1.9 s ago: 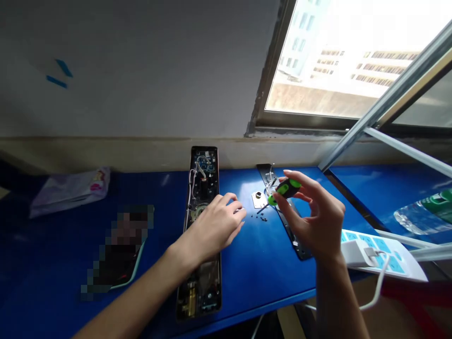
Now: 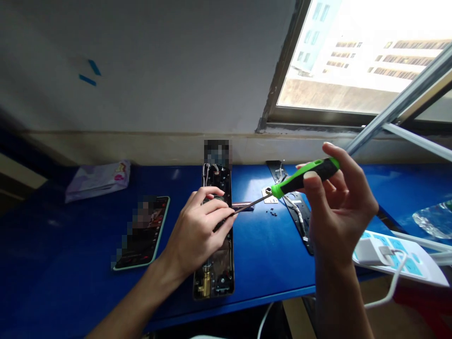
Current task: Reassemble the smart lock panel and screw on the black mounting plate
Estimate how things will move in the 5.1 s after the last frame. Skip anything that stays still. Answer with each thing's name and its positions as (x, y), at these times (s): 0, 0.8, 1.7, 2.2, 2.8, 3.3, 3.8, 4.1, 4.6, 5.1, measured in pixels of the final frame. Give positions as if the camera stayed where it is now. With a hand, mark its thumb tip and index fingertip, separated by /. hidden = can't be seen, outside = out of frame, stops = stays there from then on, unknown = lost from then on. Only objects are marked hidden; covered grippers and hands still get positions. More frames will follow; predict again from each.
green and black screwdriver: (290, 185) (192, 204) (187, 206) (193, 204) (187, 197) (196, 194) (196, 198) (196, 209) (189, 212) (183, 214)
left hand: (235, 212)/(237, 215) (209, 232)/(210, 215) (207, 232)/(207, 210) stops
right hand: (296, 178)/(325, 148) (203, 208)/(179, 177) (206, 202)/(176, 177) (198, 198)/(183, 171) (208, 187)/(176, 158) (219, 185)/(192, 156) (221, 187)/(190, 163) (210, 201)/(193, 180) (211, 201)/(180, 176) (208, 207)/(167, 185)

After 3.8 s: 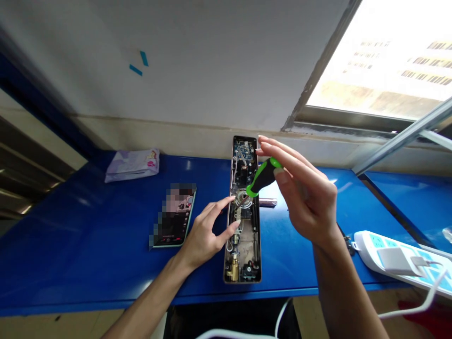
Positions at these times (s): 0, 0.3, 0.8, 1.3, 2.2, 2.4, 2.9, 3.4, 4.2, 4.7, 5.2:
green and black screwdriver: (257, 184) (258, 193) (252, 195) (250, 196) (252, 198) (252, 201) (331, 180) (324, 191) (330, 190) (310, 185) (301, 185)
small black screw: hidden hidden hidden hidden hidden hidden hidden hidden (265, 212) (250, 206) (245, 208)
left hand: (236, 221)/(234, 198) (235, 222)/(234, 199) (236, 222)/(235, 199) (235, 222)/(234, 198) (237, 225)/(234, 200) (237, 224)/(233, 200) (265, 211)/(271, 196) (279, 214)/(283, 210) (264, 213)/(265, 214) (244, 211)/(251, 209) (240, 209)/(245, 210)
right hand: (277, 176)/(261, 149) (265, 188)/(265, 165) (269, 188)/(253, 161) (266, 193)/(245, 167) (258, 201)/(239, 186) (254, 201)/(238, 188) (324, 188)/(351, 157) (324, 192)/(322, 176) (338, 191)/(372, 162) (320, 185)/(350, 157) (310, 183)/(335, 158)

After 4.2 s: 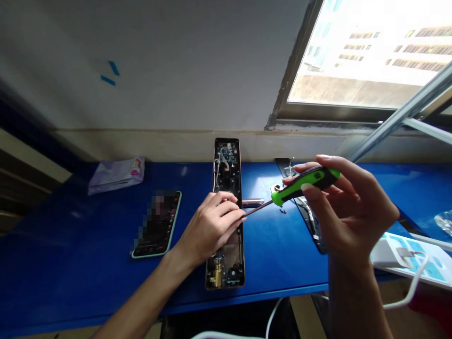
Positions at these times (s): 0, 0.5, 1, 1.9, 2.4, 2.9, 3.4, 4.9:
green and black screwdriver: (292, 190) (271, 187) (265, 186) (270, 192) (256, 199) (246, 202) (241, 195) (248, 198)
small black screw: (245, 215) (229, 210) (226, 211) (229, 211) (242, 212) (239, 211) (221, 213) hidden
left hand: (243, 216)/(246, 216) (224, 216)/(230, 213) (221, 213)/(225, 214) (225, 212)/(228, 213) (237, 224)/(242, 214) (233, 225)/(237, 214) (215, 210)/(219, 190) (213, 211)/(220, 193)
right hand: (301, 190)/(323, 159) (284, 185)/(301, 155) (276, 184)/(290, 157) (273, 194)/(304, 163) (255, 203)/(257, 176) (242, 207)/(236, 183) (254, 194)/(243, 168) (250, 197)/(250, 173)

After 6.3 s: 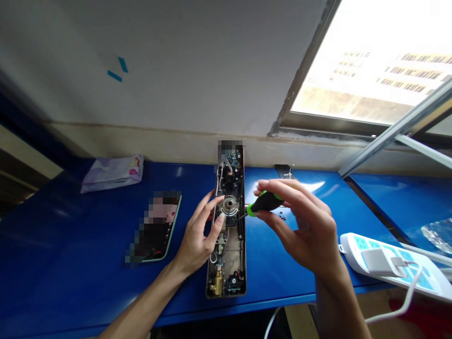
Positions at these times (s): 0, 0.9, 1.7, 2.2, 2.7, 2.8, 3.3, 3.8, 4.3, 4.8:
green and black screwdriver: (259, 205) (254, 210) (303, 194) (258, 214) (257, 217) stops
small square metal plate: hidden hidden (279, 198) (279, 198) (279, 198) (279, 198) (275, 198) (257, 197) (228, 213) (227, 214)
left hand: (221, 217)/(223, 199) (222, 217)/(224, 200) (220, 216)/(222, 200) (220, 216)/(222, 200) (221, 205)/(229, 193) (233, 204)/(243, 197) (271, 210)/(273, 210) (229, 190)/(237, 180) (213, 193)/(220, 181) (211, 170)/(213, 175)
right hand: (256, 213)/(254, 189) (256, 216)/(243, 198) (296, 201)/(328, 197) (256, 218)/(264, 225) (255, 214)/(262, 220) (266, 208)/(270, 216) (272, 188)/(274, 183) (260, 192)/(259, 188) (228, 208)/(225, 204) (227, 208)/(223, 202)

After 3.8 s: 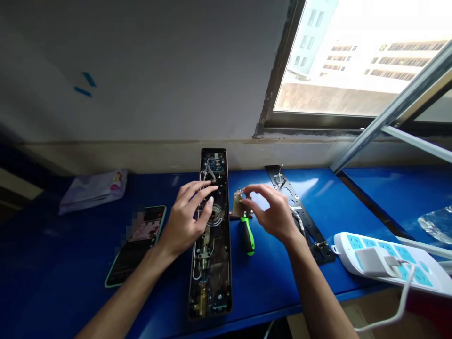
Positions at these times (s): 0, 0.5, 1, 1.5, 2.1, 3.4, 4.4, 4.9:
small square metal plate: (242, 204) (210, 225) (211, 226) (213, 226) (209, 220) stops
white wrapped cable: (297, 216) (297, 216) (297, 216) (297, 216) (280, 196) (254, 187) (255, 191) (243, 203)
left hand: (210, 200)/(218, 189) (194, 204)/(202, 191) (195, 179)/(198, 184) (197, 164)/(193, 155) (210, 185)/(216, 177) (226, 168)/(234, 164) (202, 160)/(205, 148) (209, 166)/(206, 151)
right hand: (244, 199)/(242, 195) (210, 219)/(206, 216) (211, 219)/(206, 213) (211, 220)/(207, 213) (274, 192)/(278, 189) (230, 171)/(221, 165) (226, 164)/(223, 164) (231, 172)/(219, 170)

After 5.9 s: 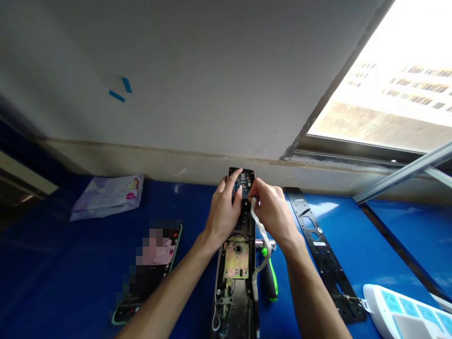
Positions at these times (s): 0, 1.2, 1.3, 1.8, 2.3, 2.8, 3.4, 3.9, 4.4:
black mounting plate: (321, 250) (321, 250) (321, 250) (317, 246) (317, 246) (310, 249) (282, 259) (293, 263) (278, 261)
white wrapped cable: (268, 249) (273, 289) (273, 289) (273, 289) (273, 289) (260, 245) (230, 208) (230, 206) (262, 218)
left hand: (239, 188)/(242, 169) (304, 230)/(310, 226) (315, 245)/(315, 245) (315, 259)/(308, 259) (306, 253)/(296, 258) (262, 240)/(255, 245) (218, 198)/(216, 209) (214, 198)/(214, 209) (227, 202)/(228, 214)
right hand: (259, 201)/(250, 199) (307, 224)/(307, 218) (313, 234)/(318, 229) (311, 243)/(325, 234) (314, 233)/(316, 233) (313, 235)/(303, 230) (286, 242)/(279, 233) (297, 250)/(288, 239) (283, 243)/(274, 231)

